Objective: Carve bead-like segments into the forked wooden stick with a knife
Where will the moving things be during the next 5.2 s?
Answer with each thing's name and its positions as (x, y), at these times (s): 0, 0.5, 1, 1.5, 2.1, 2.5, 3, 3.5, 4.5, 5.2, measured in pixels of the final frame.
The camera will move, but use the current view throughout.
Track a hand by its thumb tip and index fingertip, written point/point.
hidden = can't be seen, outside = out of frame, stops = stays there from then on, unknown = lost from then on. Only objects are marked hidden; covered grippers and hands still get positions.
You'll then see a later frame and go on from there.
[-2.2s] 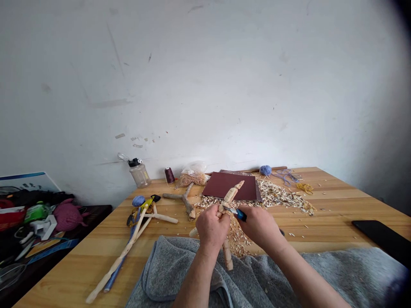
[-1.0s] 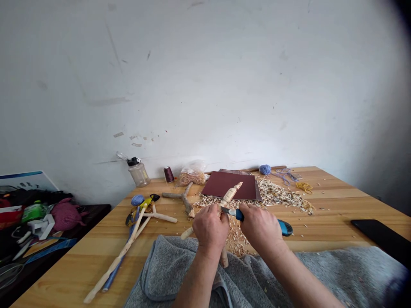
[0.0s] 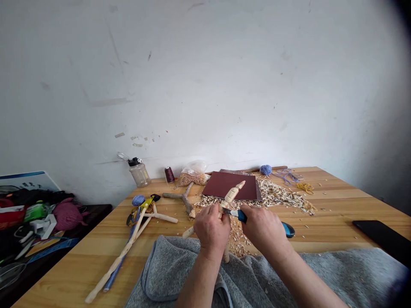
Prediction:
carved forked wooden stick: (225, 205) (230, 207) (221, 207) (216, 205) (221, 207) (223, 207) (221, 206) (222, 206) (218, 212) (218, 215)
blue and black utility knife: (247, 218) (246, 218) (244, 211) (243, 212) (242, 213) (242, 216) (241, 217) (242, 217) (238, 215) (237, 216)
left hand: (220, 212)/(221, 214) (225, 214)/(225, 216) (221, 211)/(222, 215) (222, 206)/(220, 212) (220, 211)/(222, 215) (219, 213)/(221, 216) (220, 211)/(221, 217) (218, 213)/(220, 216) (223, 220)/(221, 220) (223, 225)/(219, 222)
right hand: (247, 216)/(245, 219) (247, 217)/(243, 218) (233, 210)/(236, 206) (238, 209)/(233, 202) (240, 213)/(230, 206) (237, 214)/(228, 206) (238, 215)/(228, 206) (242, 216)/(231, 208) (232, 214)/(231, 216) (230, 214)/(232, 217)

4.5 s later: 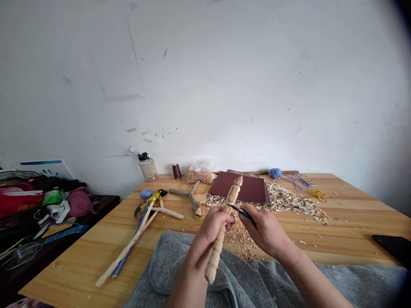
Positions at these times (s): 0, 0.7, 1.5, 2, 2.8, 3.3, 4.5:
blue and black utility knife: (248, 216) (246, 217) (257, 210) (251, 216) (249, 216) (255, 209) (250, 217)
left hand: (232, 220)/(229, 220) (232, 225)/(228, 221) (231, 217)/(229, 217) (234, 222)/(232, 220) (236, 219)/(234, 223) (234, 217)/(234, 217) (224, 201)/(223, 196)
right hand: (241, 215)/(239, 216) (239, 214)/(240, 218) (247, 209)/(254, 219) (243, 214)/(248, 223) (240, 213)/(242, 218) (249, 208)/(245, 204) (236, 220)/(239, 215)

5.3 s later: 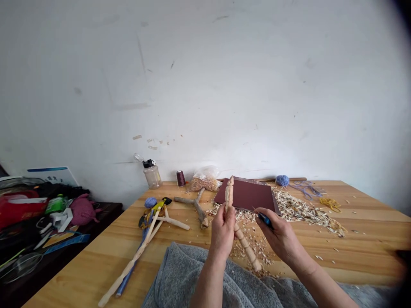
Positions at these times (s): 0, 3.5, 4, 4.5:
carved forked wooden stick: (229, 212) (236, 210) (239, 212) (241, 213)
left hand: (233, 207)/(234, 206) (241, 216)/(236, 225) (244, 219)/(237, 226) (244, 222)/(238, 228)
right hand: (259, 219)/(255, 213) (258, 219)/(263, 228) stops

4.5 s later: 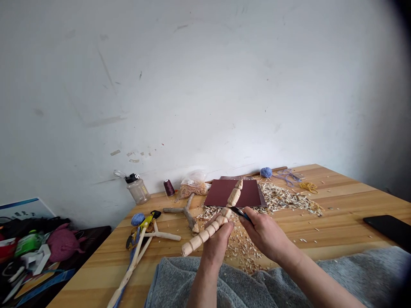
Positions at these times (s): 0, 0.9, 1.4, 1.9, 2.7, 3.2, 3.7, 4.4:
blue and black utility knife: (247, 217) (250, 216) (248, 218) (248, 218) (257, 230) (253, 218) stops
left hand: (230, 223)/(224, 230) (230, 219)/(227, 225) (230, 220)/(229, 224) (230, 221)/(229, 224) (228, 221)/(229, 226) (229, 220)/(228, 224) (228, 220)/(228, 223) (229, 223)/(230, 228)

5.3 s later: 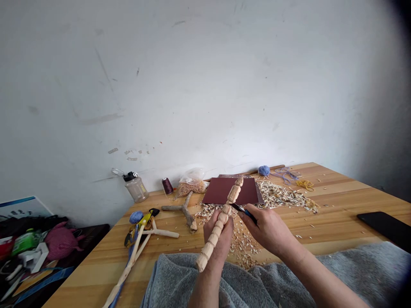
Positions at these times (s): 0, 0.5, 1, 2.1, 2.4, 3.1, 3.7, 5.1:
carved forked wooden stick: (226, 211) (229, 213) (226, 211) (226, 213) (226, 214) (237, 216) (240, 212) (231, 212)
blue and black utility knife: (250, 216) (249, 215) (263, 232) (248, 219) (250, 218) (263, 218) (274, 216) (255, 208)
left hand: (228, 217)/(229, 218) (230, 220)/(230, 224) (229, 217)/(229, 220) (221, 209)/(233, 224) (225, 213)/(233, 217) (239, 218)/(244, 229) (239, 224)/(233, 217) (227, 212)/(238, 223)
right hand: (242, 213)/(249, 222) (243, 213)/(246, 220) (246, 212)/(252, 225) (239, 217)/(241, 219) (241, 217)/(244, 223) (249, 204)/(252, 210) (268, 189)/(268, 193) (247, 207)/(247, 208)

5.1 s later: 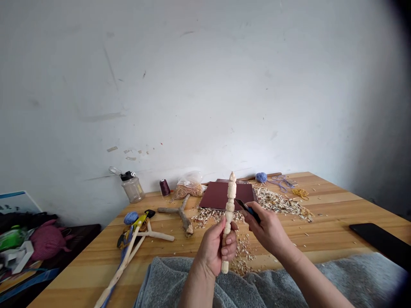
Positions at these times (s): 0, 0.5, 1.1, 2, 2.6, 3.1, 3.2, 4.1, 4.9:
blue and black utility knife: (252, 213) (250, 220) (248, 223) (249, 223) (246, 227) (247, 226) (248, 225) (252, 226) (256, 216)
left hand: (225, 216)/(235, 227) (231, 220)/(233, 225) (227, 219)/(226, 227) (234, 232)/(230, 236) (235, 229)/(230, 230) (233, 229)/(229, 230) (233, 228)/(229, 229) (236, 231)/(229, 235) (244, 227)/(240, 220)
right hand: (245, 212)/(245, 214) (244, 216)/(238, 208) (241, 221)/(233, 212) (246, 221)/(238, 218) (240, 222)/(233, 220) (245, 224)/(235, 216) (246, 224)/(235, 215) (246, 224)/(238, 217) (243, 213)/(239, 209)

